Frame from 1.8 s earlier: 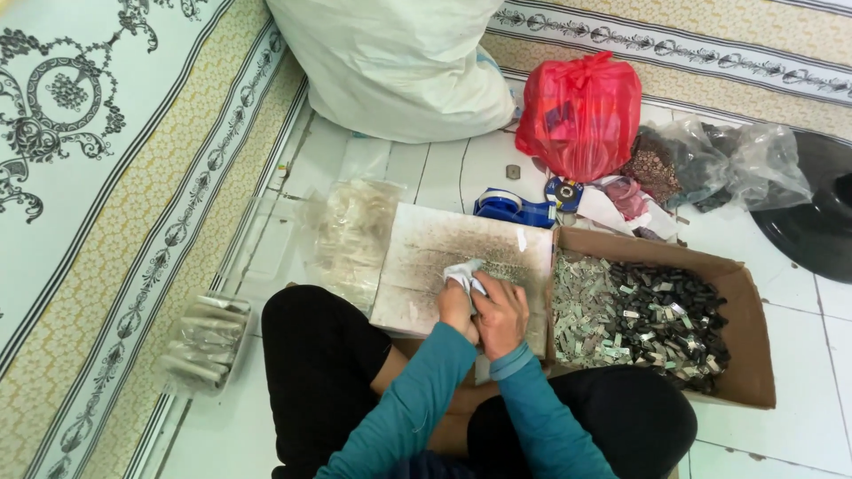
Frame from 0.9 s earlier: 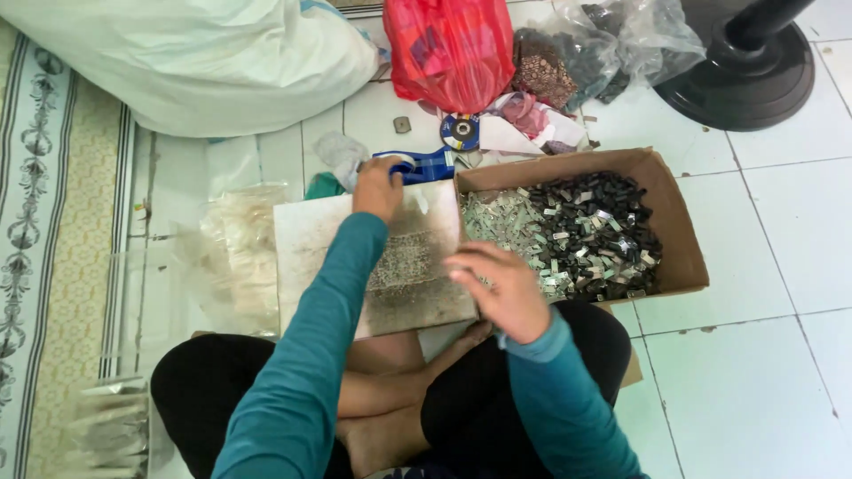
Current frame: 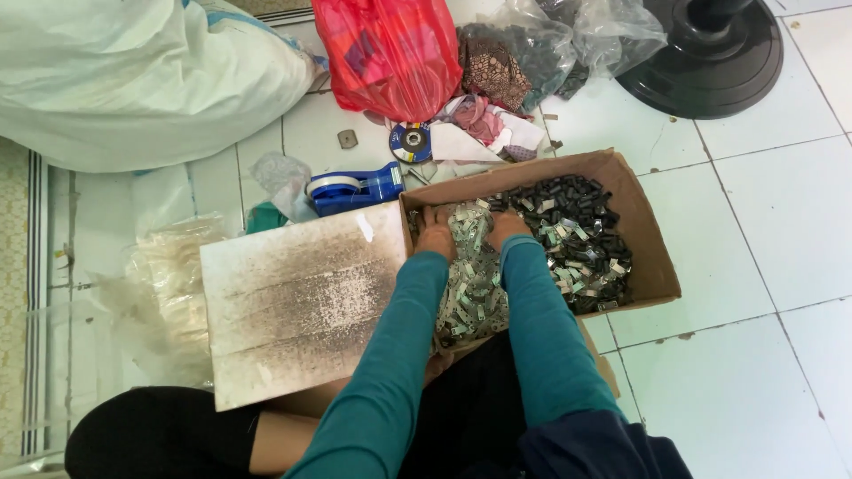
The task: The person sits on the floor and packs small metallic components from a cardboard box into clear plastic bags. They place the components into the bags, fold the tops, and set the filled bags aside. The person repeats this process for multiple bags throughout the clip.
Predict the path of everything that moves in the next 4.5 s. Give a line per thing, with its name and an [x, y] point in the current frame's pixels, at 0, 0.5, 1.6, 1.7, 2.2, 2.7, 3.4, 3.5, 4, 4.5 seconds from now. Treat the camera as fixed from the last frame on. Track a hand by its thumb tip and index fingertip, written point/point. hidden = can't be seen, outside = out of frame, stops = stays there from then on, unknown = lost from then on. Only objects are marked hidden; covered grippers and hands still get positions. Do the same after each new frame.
thin metal blade: hidden hidden hidden hidden [469, 230] [343, 278] [339, 293] stops
left hand: [448, 243]/[442, 214] [451, 243]/[452, 229] [454, 241]/[454, 230] [459, 238]/[457, 227] [459, 239]/[456, 239] [324, 301]/[322, 287] [460, 278]/[458, 266] [463, 279]/[461, 267] [462, 265]/[463, 253] [463, 258]/[468, 254]
right hand: [485, 235]/[492, 219] [493, 213]/[488, 207] [474, 235]/[471, 227] [475, 245]/[472, 234] [471, 242]/[474, 230] [370, 268]/[359, 257] [484, 256]/[485, 237] [486, 256]/[485, 238] [481, 256]/[478, 244] [477, 254]/[474, 241]

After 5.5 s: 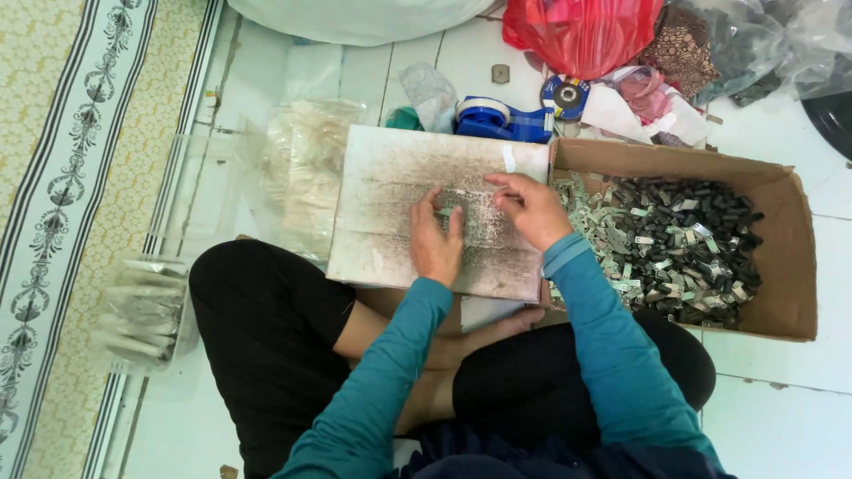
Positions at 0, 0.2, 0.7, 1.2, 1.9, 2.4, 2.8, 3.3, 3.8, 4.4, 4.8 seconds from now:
thin metal blade: hidden hidden hidden hidden [579, 232] [509, 218] [473, 222] stops
left hand: [458, 209]/[445, 189] [500, 206]/[503, 179] [562, 248]/[564, 242] [562, 223]/[561, 226] [579, 229]/[583, 214] [496, 225]/[506, 205] [544, 225]/[560, 210] [572, 239]/[570, 211] [580, 229]/[575, 198] [573, 221]/[569, 189] [587, 221]/[584, 193]
right hand: [502, 201]/[491, 176] [572, 184]/[569, 163] [591, 247]/[599, 252] [580, 242]/[584, 245] [596, 233]/[584, 220] [518, 210]/[511, 200] [587, 185]/[585, 170] [584, 246]/[586, 236] [585, 250]/[587, 253] [571, 232]/[574, 228] [604, 224]/[603, 221]

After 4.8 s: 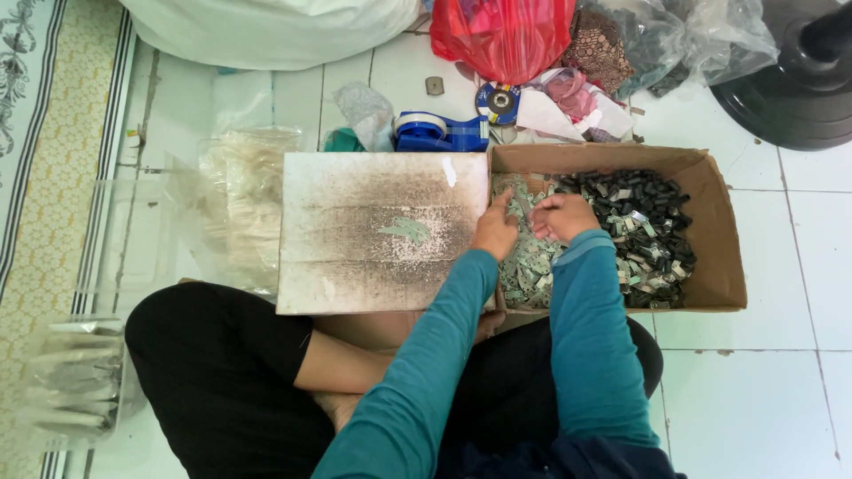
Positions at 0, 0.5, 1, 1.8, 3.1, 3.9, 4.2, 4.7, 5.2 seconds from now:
thin metal blade: [532, 220] [437, 218] [421, 213] stops
left hand: [514, 218]/[509, 191] [420, 243]/[419, 210] [517, 223]/[529, 198] [510, 222]/[500, 193] [419, 257]/[415, 234] [407, 258]/[403, 235] [410, 257]/[405, 234] [541, 235]/[554, 214] [514, 212]/[512, 185]
right hand: [533, 218]/[533, 215] [450, 223]/[441, 214] [531, 192]/[529, 184] [513, 219]/[513, 212] [431, 234]/[424, 208] [429, 233]/[417, 208] [445, 222]/[433, 196] [575, 196]/[579, 179] [536, 216]/[531, 209]

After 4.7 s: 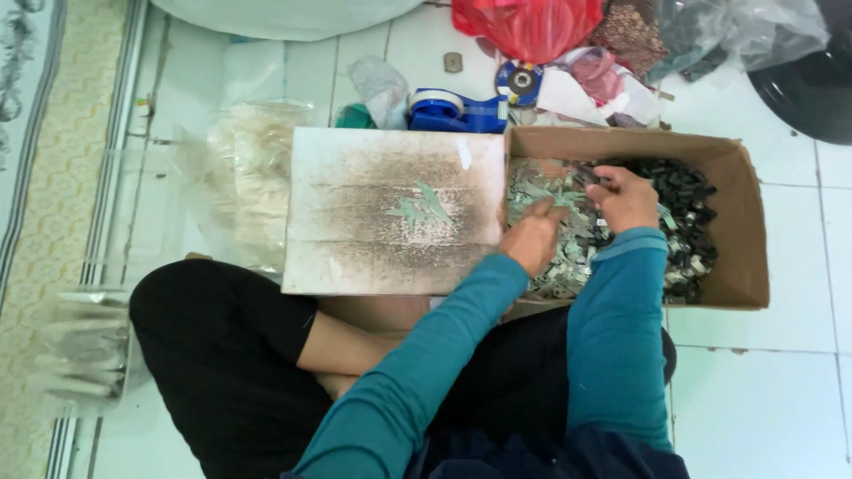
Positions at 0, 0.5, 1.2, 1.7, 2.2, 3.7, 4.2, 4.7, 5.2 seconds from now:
thin metal blade: hidden hidden [551, 202] [536, 202] [430, 200] hidden hidden hidden hidden
thin metal blade: hidden hidden hidden hidden hidden [533, 212] [533, 214] [459, 224] [393, 237]
left hand: [552, 229]/[568, 208] [527, 204]/[525, 175] [549, 193]/[542, 186] [536, 193]/[538, 192] [437, 198]/[438, 172] [533, 209]/[539, 196] [532, 212]/[540, 200] [447, 220]/[453, 197] [486, 222]/[504, 204]
right hand: [591, 189]/[596, 172] [549, 208]/[544, 201] [561, 208]/[561, 205] [545, 213]/[542, 208] [500, 185]/[493, 175] [544, 219]/[542, 215] [542, 218]/[543, 214] [465, 225]/[461, 220] [579, 196]/[570, 180]

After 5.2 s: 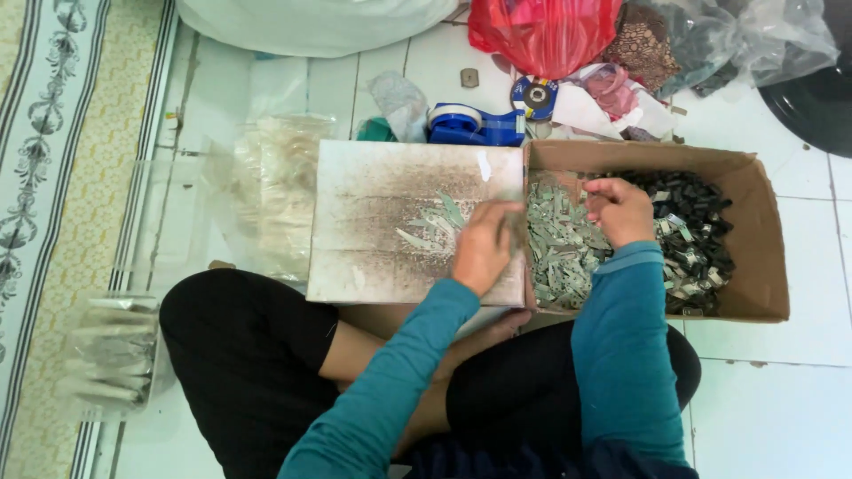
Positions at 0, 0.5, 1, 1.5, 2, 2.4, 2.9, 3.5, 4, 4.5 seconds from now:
thin metal blade: hidden hidden [575, 192] [430, 235] [445, 230] stops
left hand: [506, 228]/[523, 211] [542, 215]/[544, 191] [555, 201]/[542, 183] [418, 246]/[410, 219] [524, 247]/[544, 230] [542, 239]/[558, 215] [546, 232]/[554, 191] [544, 218]/[551, 186] [557, 204]/[551, 185] [546, 213]/[547, 184]
right hand: [595, 204]/[586, 189] [549, 207]/[561, 203] [576, 193]/[581, 188] [447, 237]/[440, 230] [594, 235]/[592, 227] [578, 230]/[570, 229] [547, 252]/[551, 251] [536, 266]/[540, 258] [555, 246]/[562, 241] [569, 232]/[574, 229]

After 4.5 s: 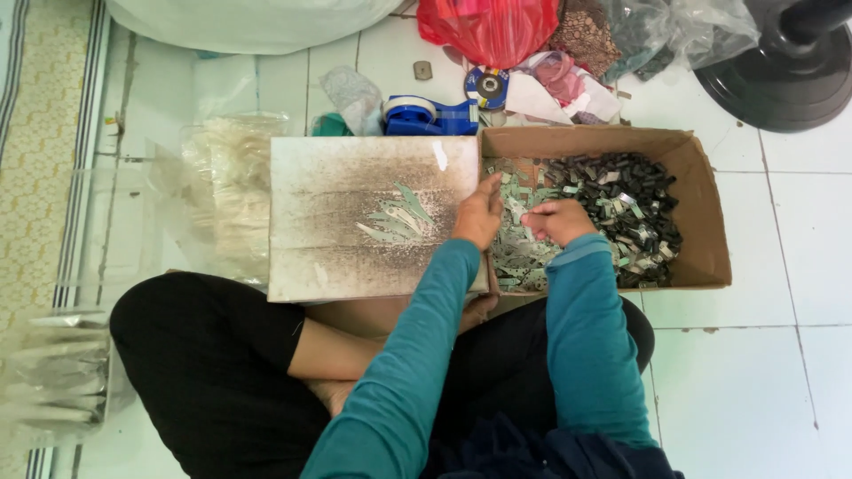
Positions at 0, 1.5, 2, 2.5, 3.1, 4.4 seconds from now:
thin metal blade: [524, 217] [412, 224] hidden hidden hidden hidden
left hand: [500, 203]/[500, 175] [399, 256]/[399, 236] [387, 252]/[384, 234] [391, 252]/[388, 230] [390, 252]/[384, 231] [515, 204]/[518, 186]
right hand: [525, 221]/[530, 217] [428, 221]/[422, 198] [407, 232]/[416, 198] [411, 227]/[418, 197] [417, 219]/[421, 198] [526, 226]/[524, 233]

